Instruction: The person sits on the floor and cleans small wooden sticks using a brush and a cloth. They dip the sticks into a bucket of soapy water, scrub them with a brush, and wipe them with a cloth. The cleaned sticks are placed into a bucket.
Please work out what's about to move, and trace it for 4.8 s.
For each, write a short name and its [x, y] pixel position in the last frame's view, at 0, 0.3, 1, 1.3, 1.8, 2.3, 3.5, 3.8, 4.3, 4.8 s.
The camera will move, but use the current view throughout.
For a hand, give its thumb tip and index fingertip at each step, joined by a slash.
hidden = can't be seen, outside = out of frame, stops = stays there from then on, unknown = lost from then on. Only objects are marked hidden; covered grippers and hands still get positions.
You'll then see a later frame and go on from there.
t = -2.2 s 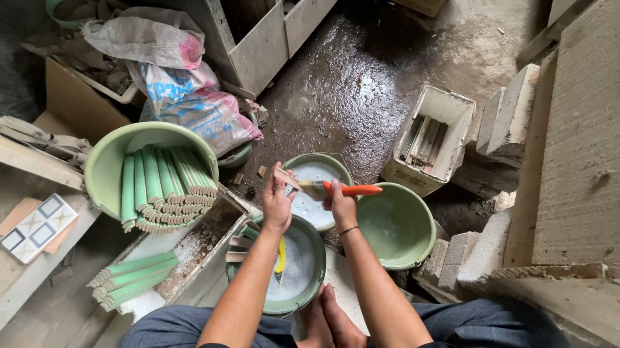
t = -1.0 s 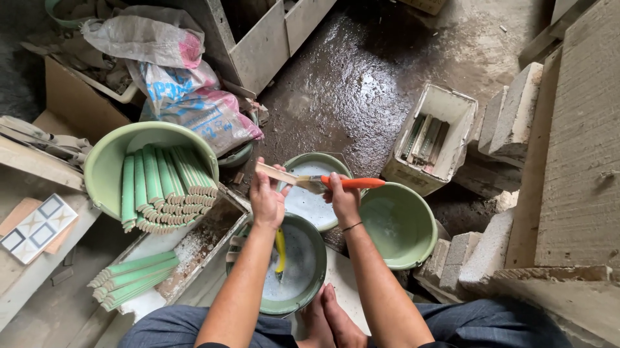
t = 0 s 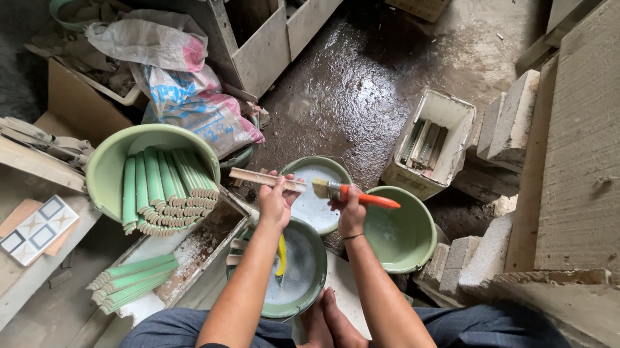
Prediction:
orange-handled paintbrush: [355, 195] [353, 194] [354, 190] [363, 182] [361, 186] [363, 190] [361, 195] [355, 193] [352, 194] [354, 178]
green and tan stick: [267, 180] [273, 183] [277, 171] [282, 169] [284, 161] [284, 162] [284, 166] [285, 162] [291, 154] [313, 161]
left hand: [279, 178]/[273, 172] [285, 182]/[280, 177] [291, 169]/[285, 166] [295, 169]/[288, 166] [301, 162]/[292, 158] [296, 161]/[288, 157] [296, 164]/[287, 161] [297, 161]/[289, 158] [306, 164]/[306, 159] [313, 175]/[321, 175]
right hand: [353, 184]/[343, 188] [347, 184]/[339, 189] [353, 178]/[342, 183] [362, 168]/[350, 175] [360, 173]/[349, 179] [361, 179]/[351, 185] [360, 184]/[349, 190] [355, 182]/[344, 185] [352, 183]/[342, 190] [354, 169]/[346, 172]

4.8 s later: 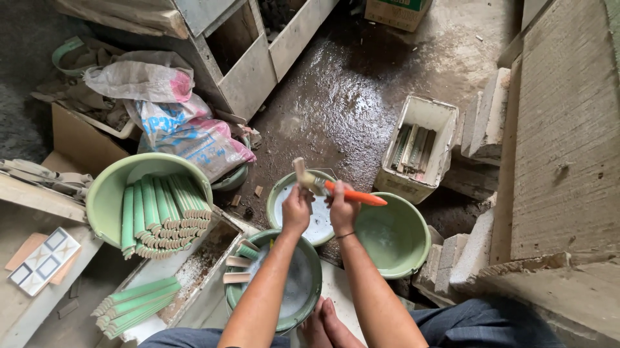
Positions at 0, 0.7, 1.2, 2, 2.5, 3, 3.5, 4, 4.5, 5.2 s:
orange-handled paintbrush: [341, 190] [351, 181] [354, 181] [347, 188] [348, 187] [362, 188] [360, 194] [365, 192] [340, 191] [341, 190]
green and tan stick: [301, 178] [313, 182] [309, 180] [247, 232] [255, 246] stops
green and tan stick: hidden hidden hidden hidden hidden hidden hidden [313, 188] [307, 205] [309, 208]
left hand: [301, 191]/[310, 190] [307, 195]/[316, 188] [299, 186]/[313, 184] [256, 233]/[257, 224] [248, 232]/[247, 222] [301, 200]/[299, 190] [313, 222]/[312, 222] [309, 200]/[312, 190] [306, 215]/[314, 217] [309, 216]/[316, 218]
right hand: [340, 181]/[334, 185] [347, 170]/[338, 171] [352, 169]/[342, 173] [342, 176]/[336, 185] [344, 176]/[336, 184] [359, 176]/[352, 185] [357, 183]/[350, 193] [362, 181]/[356, 188] [331, 184]/[328, 190] [332, 187]/[332, 194]

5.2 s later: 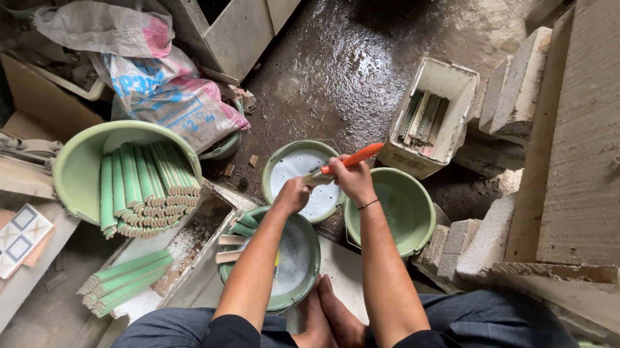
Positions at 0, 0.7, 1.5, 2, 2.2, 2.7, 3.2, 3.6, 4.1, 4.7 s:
orange-handled paintbrush: [343, 163] [353, 168] [351, 173] [341, 164] [332, 177] [331, 185] [331, 183] [330, 186] [334, 175] [321, 172]
green and tan stick: [306, 181] [313, 181] [291, 171] [299, 178] [303, 180] [301, 180] [296, 176] [293, 173] [299, 175] [291, 167]
left hand: [306, 190]/[313, 192] [306, 191]/[316, 192] [291, 177]/[297, 172] [297, 177]/[292, 154] [296, 178]/[296, 161] [297, 173]/[293, 154] [291, 167]/[289, 152] [288, 164]/[282, 151] [288, 164]/[289, 150] [274, 158]/[275, 143]
right hand: [333, 160]/[332, 167] [345, 159]/[340, 165] [341, 167]/[343, 177] [335, 155]/[333, 158] [327, 167]/[326, 170] [329, 177]/[325, 183] [327, 174]/[325, 180] [325, 177]/[324, 183] [328, 166]/[326, 171] [315, 162]/[314, 166]

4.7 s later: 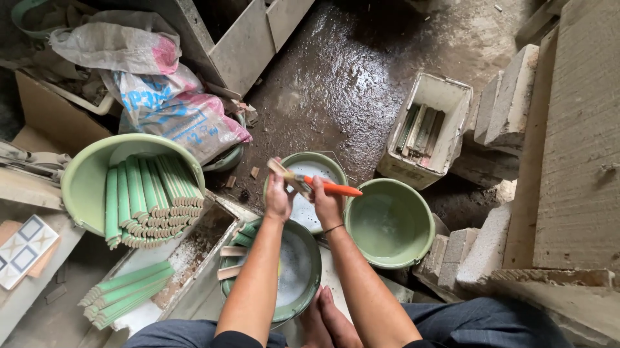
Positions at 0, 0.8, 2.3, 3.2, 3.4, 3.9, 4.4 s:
orange-handled paintbrush: [322, 185] [322, 182] [330, 186] [334, 191] [327, 182] [338, 177] [342, 167]
green and tan stick: [292, 181] [284, 170] [289, 180] [280, 171] [287, 173] [294, 167] [296, 172]
left hand: [275, 172]/[277, 157] [270, 160]/[268, 145] [266, 169]/[274, 157] [248, 155]/[256, 141] [265, 160]/[271, 148] [289, 168]/[297, 156] [301, 174]/[306, 182]
right hand: [316, 176]/[315, 179] [314, 172]/[310, 174] [326, 176]/[322, 182] [331, 183]/[325, 188] [321, 173]/[316, 177] [330, 165]/[326, 169] [331, 156]/[328, 166]

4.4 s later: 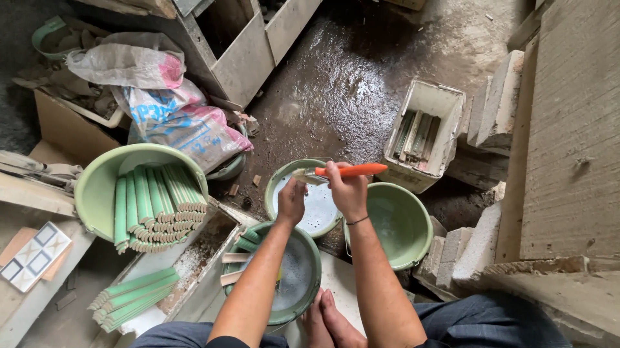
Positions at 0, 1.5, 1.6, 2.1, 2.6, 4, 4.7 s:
orange-handled paintbrush: [341, 171] [331, 183] [330, 182] [344, 186] [344, 189] [346, 179] [335, 181]
green and tan stick: [297, 178] [269, 174] [266, 175] [272, 177] [273, 170] [272, 164] [292, 167]
left hand: [302, 179]/[308, 188] [278, 172]/[272, 167] [273, 172]/[269, 168] [279, 172]/[275, 170] [281, 166]/[276, 164] [286, 166]/[281, 160] [294, 173]/[300, 164]
right hand: [330, 161]/[327, 171] [325, 173]/[321, 178] [325, 174]/[323, 178] [342, 176]/[335, 180] [343, 179]/[336, 184] [343, 169]/[337, 179] [337, 172]/[331, 176]

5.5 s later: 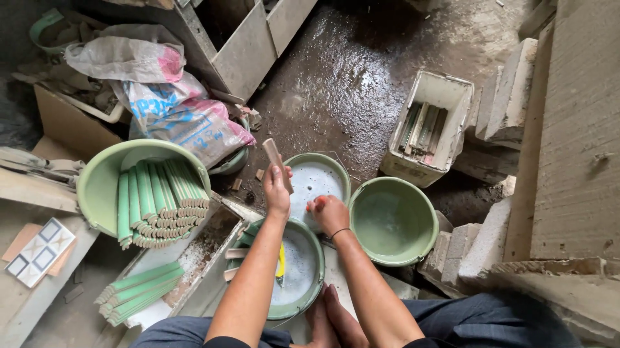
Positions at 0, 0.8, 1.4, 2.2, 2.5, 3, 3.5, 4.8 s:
orange-handled paintbrush: [314, 206] [336, 176] [339, 170] [333, 194] [336, 177] [344, 169] [342, 170] [329, 177]
green and tan stick: [278, 166] [301, 162] [309, 172] [287, 157] [308, 176] [308, 173] [306, 171] [286, 172]
left hand: [273, 166]/[280, 157] [300, 166]/[309, 161] [304, 167]/[322, 169] [279, 155]/[293, 147] [302, 167]/[317, 163] [303, 177]/[317, 176] [298, 172]/[314, 176] [278, 160]/[301, 153]
right hand: [306, 202]/[315, 205] [332, 165]/[325, 168] [334, 166]/[327, 171] [329, 185]/[327, 191] [332, 177]/[327, 182] [342, 157]/[333, 160] [340, 158]/[333, 162] [322, 167]/[317, 171]

